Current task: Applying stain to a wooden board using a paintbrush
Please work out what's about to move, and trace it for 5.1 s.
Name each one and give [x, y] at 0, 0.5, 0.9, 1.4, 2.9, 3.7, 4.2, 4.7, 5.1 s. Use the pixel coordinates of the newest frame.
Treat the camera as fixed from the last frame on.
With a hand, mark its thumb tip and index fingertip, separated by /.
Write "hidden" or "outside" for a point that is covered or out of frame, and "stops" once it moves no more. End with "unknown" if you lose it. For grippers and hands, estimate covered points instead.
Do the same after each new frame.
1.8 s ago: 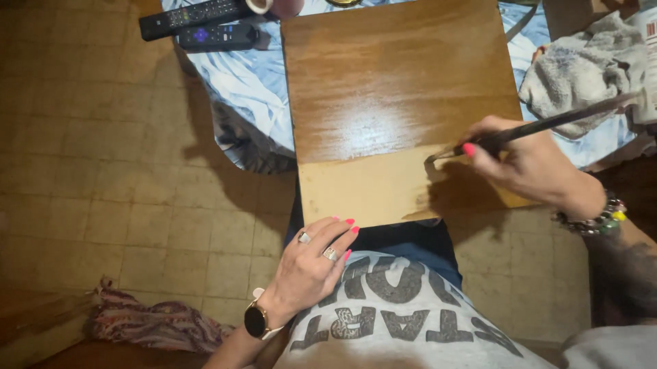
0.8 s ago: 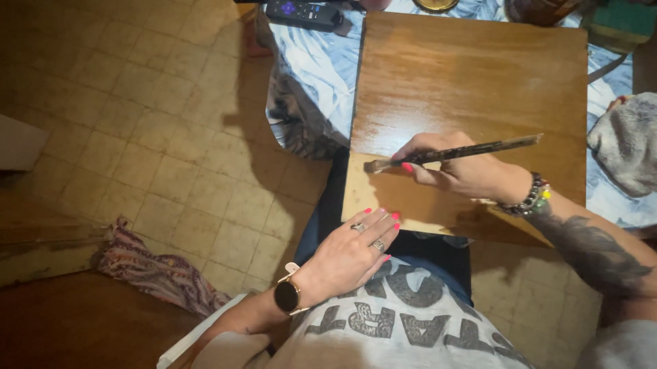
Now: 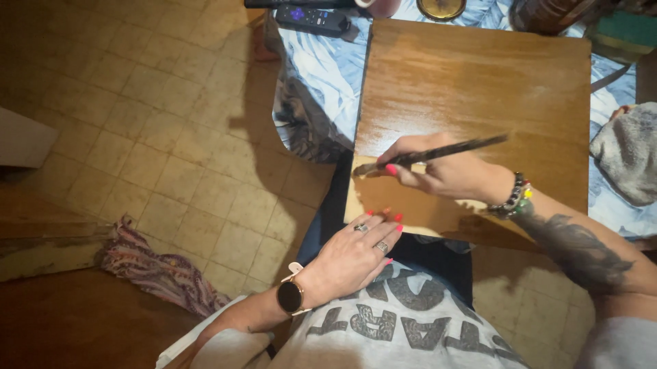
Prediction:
long dark-handled paintbrush: [431, 154] [450, 133] [429, 115] [442, 161] [426, 182] [438, 137] [453, 131] [444, 138] [420, 135]
left hand: [392, 260]/[401, 229] [358, 221]/[341, 201] [360, 208]/[305, 157] [359, 210]/[316, 159] [371, 245]/[382, 231] [375, 242]/[381, 230] stops
right hand: [389, 170]/[387, 165] [402, 157]/[404, 157] [386, 133]/[391, 145] [394, 168]/[395, 159] [377, 185]/[380, 182] [402, 156]/[408, 155] [407, 153]/[413, 152] [403, 159]/[409, 155] [378, 154]/[386, 150]

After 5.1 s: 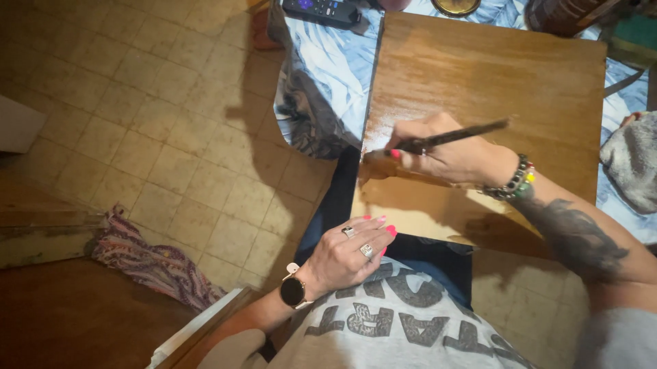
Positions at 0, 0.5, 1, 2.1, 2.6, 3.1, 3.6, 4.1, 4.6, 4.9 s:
long dark-handled paintbrush: [436, 140] [432, 136] [434, 165] [458, 197] [446, 202] [450, 202] [459, 196] [440, 190] [440, 180] [453, 198]
left hand: [385, 247]/[394, 236] [384, 246]/[395, 236] [382, 247]/[392, 236] [395, 260]/[405, 243] [395, 258]/[403, 245] [396, 260]/[405, 246] [394, 259]/[404, 245] stops
right hand: [393, 159]/[399, 153] [384, 158]/[390, 152] [397, 175]/[402, 171] [406, 200]/[411, 197] [397, 202]/[405, 200] [395, 204]/[407, 201] [402, 202]/[409, 198] [398, 183]/[400, 180] [391, 170]/[399, 173] [391, 197]/[399, 195]

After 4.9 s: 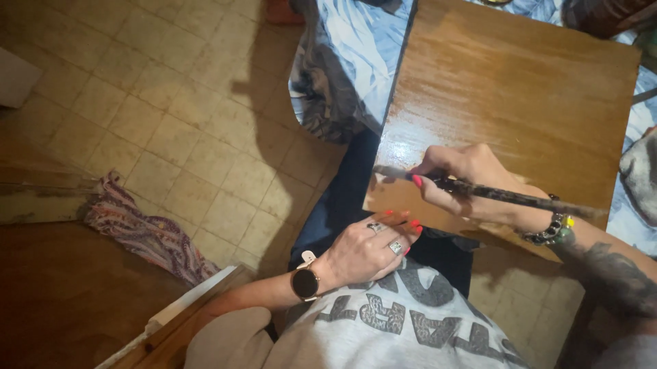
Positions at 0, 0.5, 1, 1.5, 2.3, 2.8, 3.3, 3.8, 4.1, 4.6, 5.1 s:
long dark-handled paintbrush: [483, 192] [477, 209] [473, 209] [494, 198] [474, 210] [489, 200] [483, 199] [496, 174] [505, 166] [484, 165] [496, 139]
right hand: [417, 185]/[424, 184] [420, 204]/[426, 202] [419, 201]/[421, 200] [433, 192]/[444, 194] [422, 203]/[427, 200] [427, 197]/[440, 201] [434, 192]/[438, 194] [430, 178]/[438, 172] [436, 172]/[444, 167] [433, 166]/[442, 162] [431, 149]/[438, 146]

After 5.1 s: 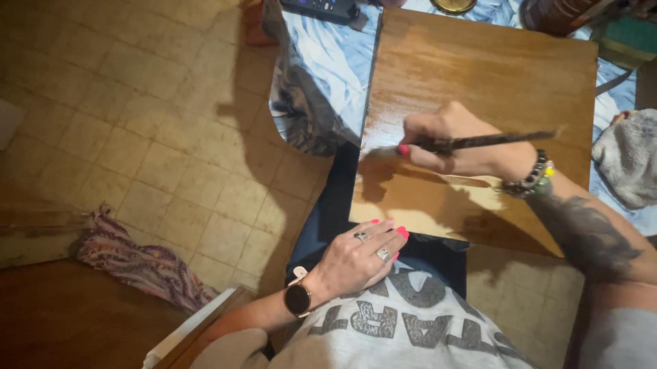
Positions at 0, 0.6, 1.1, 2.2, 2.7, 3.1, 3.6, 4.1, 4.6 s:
long dark-handled paintbrush: [464, 142] [498, 149] [448, 146] outside outside outside outside outside [596, 171]
left hand: [395, 254]/[405, 238] [393, 250]/[406, 236] [395, 253]/[407, 238] [406, 248]/[422, 238] [407, 245]/[423, 240] [401, 246]/[423, 239] [404, 245]/[425, 237] [401, 253]/[415, 239] [403, 261]/[414, 243]
right hand: [404, 157]/[412, 153] [437, 156]/[450, 161] [410, 158]/[423, 158] outside outside unknown

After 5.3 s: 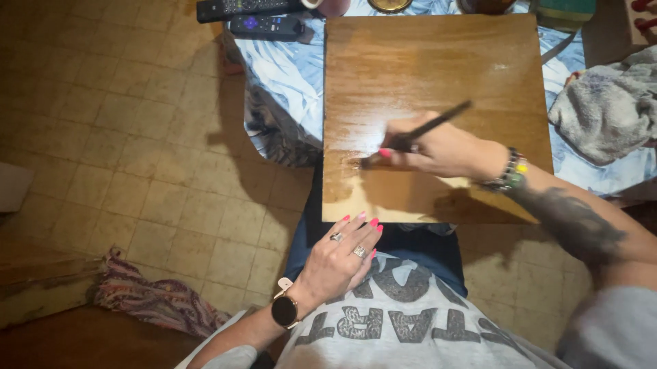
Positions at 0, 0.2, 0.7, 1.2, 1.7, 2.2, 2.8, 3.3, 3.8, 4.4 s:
long dark-handled paintbrush: [416, 134] [516, 124] [418, 132] [517, 124] [425, 124] [433, 134] [427, 137] [462, 146] [481, 150] [471, 158]
right hand: [387, 155]/[396, 152] [471, 149]/[470, 146] [393, 155]/[406, 151] [470, 145]/[472, 143] [400, 155]/[403, 148] [400, 159]/[401, 150] [397, 164]/[409, 160] [424, 169]/[439, 166] [444, 176]/[454, 168] [425, 175]/[428, 171]

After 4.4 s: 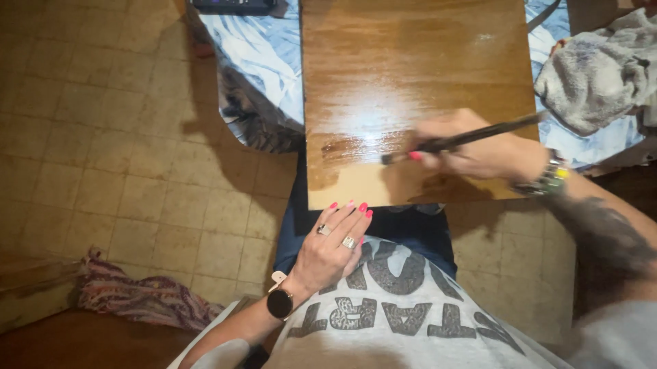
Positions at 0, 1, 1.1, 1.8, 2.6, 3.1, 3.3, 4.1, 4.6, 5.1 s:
long dark-handled paintbrush: [462, 138] [345, 112] [352, 117] [431, 113] [557, 103] [353, 154] [442, 146] [361, 156] [560, 130] [453, 143]
right hand: [415, 159]/[418, 153] [318, 149]/[321, 144] [317, 148]/[322, 143] [396, 139]/[406, 136] [488, 143]/[495, 136] [325, 179]/[329, 174] [402, 168]/[409, 163] [330, 178]/[332, 174] [498, 160]/[507, 156] [412, 160]/[413, 162]

